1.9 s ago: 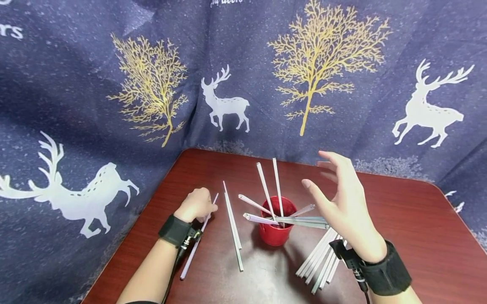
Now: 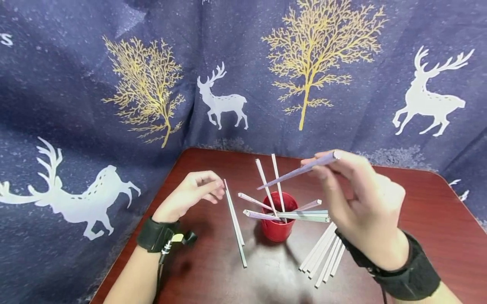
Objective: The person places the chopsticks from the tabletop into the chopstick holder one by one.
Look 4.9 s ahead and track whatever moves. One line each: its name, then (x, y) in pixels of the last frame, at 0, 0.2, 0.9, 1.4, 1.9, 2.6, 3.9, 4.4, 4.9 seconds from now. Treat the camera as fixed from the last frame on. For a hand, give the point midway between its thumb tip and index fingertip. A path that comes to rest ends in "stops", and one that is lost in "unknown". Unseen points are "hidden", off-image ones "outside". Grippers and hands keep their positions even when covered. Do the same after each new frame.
purple chopstick: (297, 172) (308, 168) (299, 183) (295, 193) hidden hidden hidden hidden hidden
pale pink chopstick: (234, 213) (234, 213) (234, 213) (228, 210) (221, 187) (221, 159) (299, 166) (299, 181) hidden
pale green chopstick: (237, 233) (237, 233) (237, 233) (237, 233) (237, 233) (237, 233) (237, 233) (237, 233) (219, 235)
left hand: (221, 187) (227, 198) (228, 201) (226, 199) (217, 179) (214, 145) (227, 197) (225, 201) (224, 200)
right hand: (316, 165) (322, 155) (308, 163) (302, 162) (303, 167) (291, 163) (308, 145) (304, 159) (305, 159)

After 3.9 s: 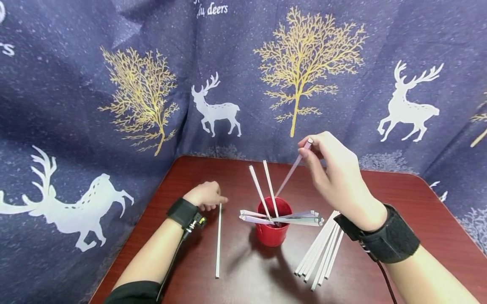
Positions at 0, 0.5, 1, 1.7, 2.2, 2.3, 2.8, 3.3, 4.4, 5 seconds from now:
pale pink chopstick: (293, 169) (293, 183) hidden hidden hidden hidden hidden hidden hidden hidden
pale green chopstick: (219, 238) (219, 238) (219, 238) (227, 192) (229, 149) (233, 155) (279, 175) (289, 181) (256, 200) (256, 200)
left hand: (222, 203) (220, 207) (219, 206) (227, 172) (190, 121) (191, 123) (236, 154) (234, 173) (224, 182) (224, 180)
right hand: (300, 149) (297, 163) (298, 163) (321, 174) (318, 177) (308, 176) (276, 173) (293, 166) (325, 233) (327, 263)

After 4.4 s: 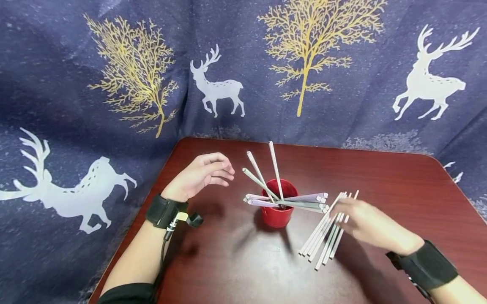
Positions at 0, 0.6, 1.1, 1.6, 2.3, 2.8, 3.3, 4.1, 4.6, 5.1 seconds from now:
pale pink chopstick: (345, 225) (352, 228) (340, 212) (353, 153) (295, 175) (287, 188) stops
pale pink chopstick: hidden hidden hidden hidden hidden hidden hidden (342, 230) (358, 211) (323, 157)
left hand: (228, 167) (228, 165) (224, 166) (238, 178) (328, 265) (324, 245) (314, 250) (309, 265) (313, 265) (296, 267)
right hand: (334, 219) (336, 248) (340, 219) (367, 144) (301, 166) (311, 169) (325, 175) (350, 230) (363, 214) (317, 168)

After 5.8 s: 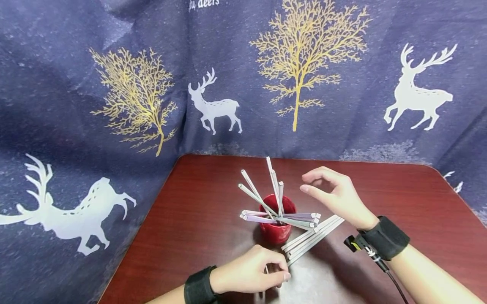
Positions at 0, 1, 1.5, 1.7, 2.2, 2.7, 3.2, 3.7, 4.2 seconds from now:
pale green chopstick: (314, 242) (317, 248) (333, 248) (325, 258) (283, 246) (263, 177) (266, 192) (260, 199) (260, 199)
pale pink chopstick: hidden hidden hidden hidden hidden hidden hidden (319, 242) (310, 264)
left hand: (286, 281) (287, 284) (277, 270) (279, 266) (287, 244) (261, 169) (261, 174) (260, 173) (251, 181)
right hand: (304, 187) (321, 247) (337, 254) (334, 262) (291, 264) (319, 237) (330, 236) (330, 241) (303, 270)

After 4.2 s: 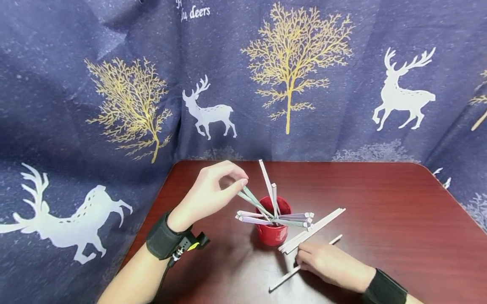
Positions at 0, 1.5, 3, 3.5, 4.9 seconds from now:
pale pink chopstick: (306, 263) (270, 189) hidden hidden hidden
pale pink chopstick: hidden hidden (308, 251) (263, 253) (271, 191)
left hand: (245, 182) (219, 202) (242, 258) (259, 250) (273, 167)
right hand: (300, 269) (291, 185) (318, 255) (279, 273) (308, 252)

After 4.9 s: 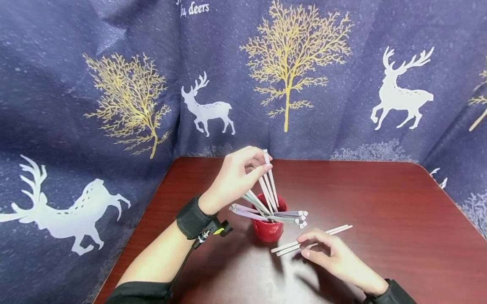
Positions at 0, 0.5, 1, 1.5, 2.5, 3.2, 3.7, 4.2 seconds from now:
pale pink chopstick: (309, 239) (309, 239) (311, 239) (298, 255) (256, 207) (256, 183) (248, 190) (245, 196)
left hand: (269, 164) (260, 168) (260, 207) (261, 230) (249, 193) (254, 162) (246, 166) (235, 183)
right hand: (302, 249) (307, 241) (310, 243) (313, 249) (277, 263) (304, 256) (305, 246) (299, 255)

